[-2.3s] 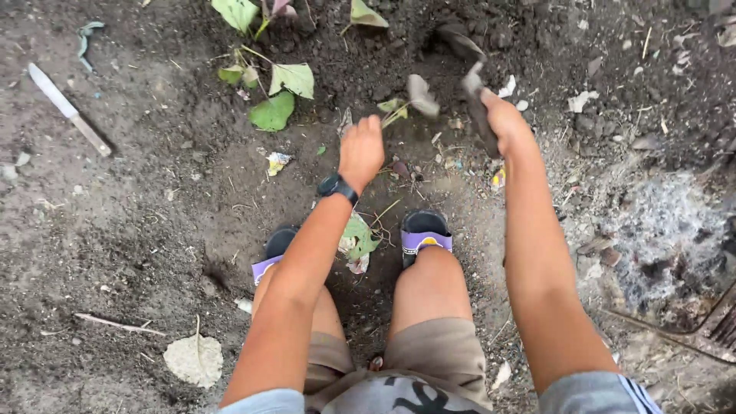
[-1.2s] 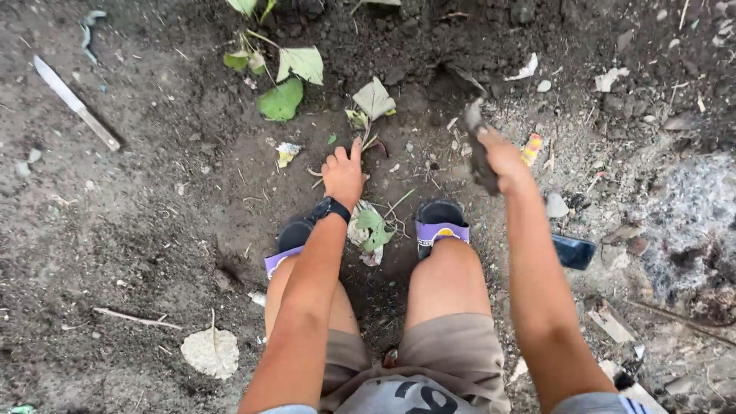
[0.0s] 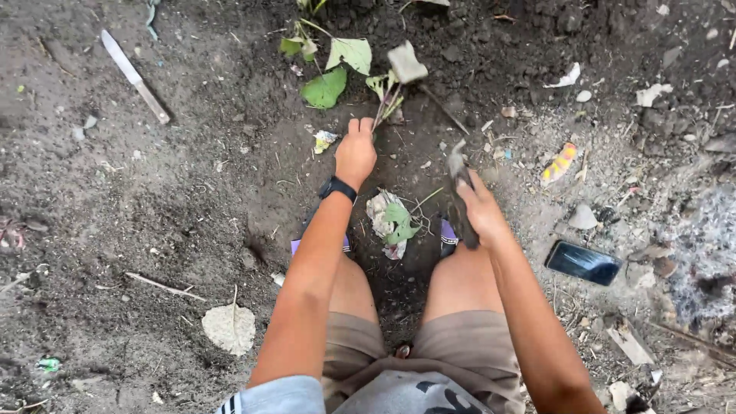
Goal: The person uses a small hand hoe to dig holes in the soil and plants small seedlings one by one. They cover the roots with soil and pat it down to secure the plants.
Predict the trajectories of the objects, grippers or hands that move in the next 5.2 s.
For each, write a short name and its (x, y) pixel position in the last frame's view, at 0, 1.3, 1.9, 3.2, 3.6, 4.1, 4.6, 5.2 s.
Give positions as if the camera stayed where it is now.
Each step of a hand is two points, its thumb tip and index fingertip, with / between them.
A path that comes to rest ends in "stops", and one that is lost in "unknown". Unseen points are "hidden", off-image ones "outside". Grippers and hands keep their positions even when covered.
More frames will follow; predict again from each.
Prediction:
small hand hoe (metal trowel blade): (458, 155) (333, 151) (317, 148) (388, 182) (381, 167) (395, 144) (401, 173) (418, 172)
bunch of leafy seedling cuttings: (388, 98) (259, 91) (222, 100) stops
left hand: (367, 134)/(368, 123) (291, 116)/(297, 96) (262, 136)/(240, 87) (318, 158)/(300, 116) (336, 167)/(324, 121) (339, 166)/(325, 121) (337, 164)/(326, 120) (367, 177)/(372, 129)
right hand: (449, 180)/(457, 167) (336, 178)/(351, 154) (319, 167)/(336, 151) (390, 204)/(398, 188) (379, 189)/(381, 182) (399, 171)/(407, 166) (401, 195)/(412, 181) (422, 191)/(429, 185)

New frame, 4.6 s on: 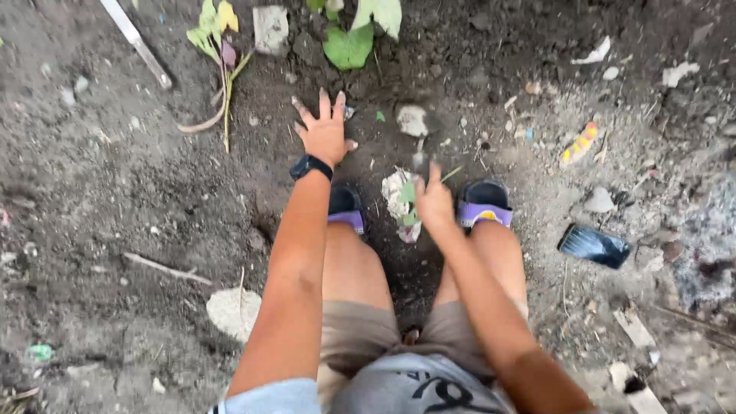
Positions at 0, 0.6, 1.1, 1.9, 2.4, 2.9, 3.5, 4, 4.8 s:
small hand hoe (metal trowel blade): (419, 152) (435, 152) (455, 108) (461, 142) (474, 160) (469, 127) (493, 152) (486, 144) (485, 107)
left hand: (349, 141)/(339, 93) (379, 156)/(388, 104) (382, 164)/(390, 107) (384, 162)/(391, 101) (385, 165)/(392, 101) (411, 145)/(421, 100) (407, 140)/(415, 101) (408, 146)/(414, 101) (408, 137)/(416, 102)
right hand: (419, 174)/(429, 161) (441, 171)/(445, 165) (451, 145)/(464, 130) (466, 165)/(466, 162) (474, 172)/(472, 173) (463, 146)/(475, 141) (483, 174)/(496, 167) (481, 167)/(493, 163) (482, 130)/(477, 130)

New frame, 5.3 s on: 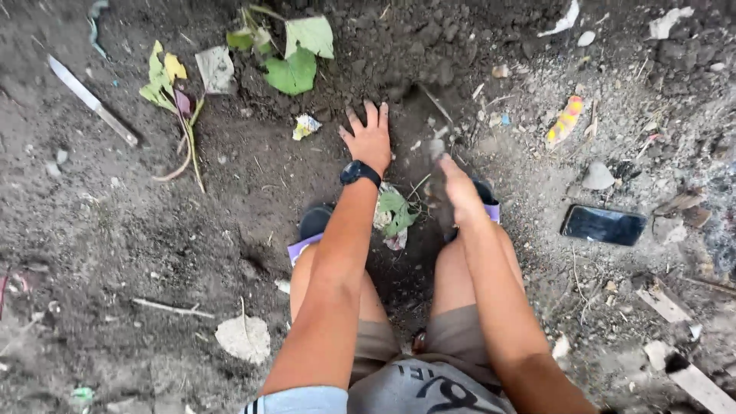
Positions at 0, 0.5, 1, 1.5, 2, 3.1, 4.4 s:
small hand hoe (metal trowel blade): (438, 144) (520, 181) (503, 146) (492, 140) (537, 149) (542, 150) (484, 135)
right hand: (438, 161)/(434, 160) (535, 223)/(549, 200) (506, 161)/(515, 155) (490, 182)/(512, 162) (528, 182)/(540, 166) (547, 179)/(553, 165) (491, 171)/(503, 155)

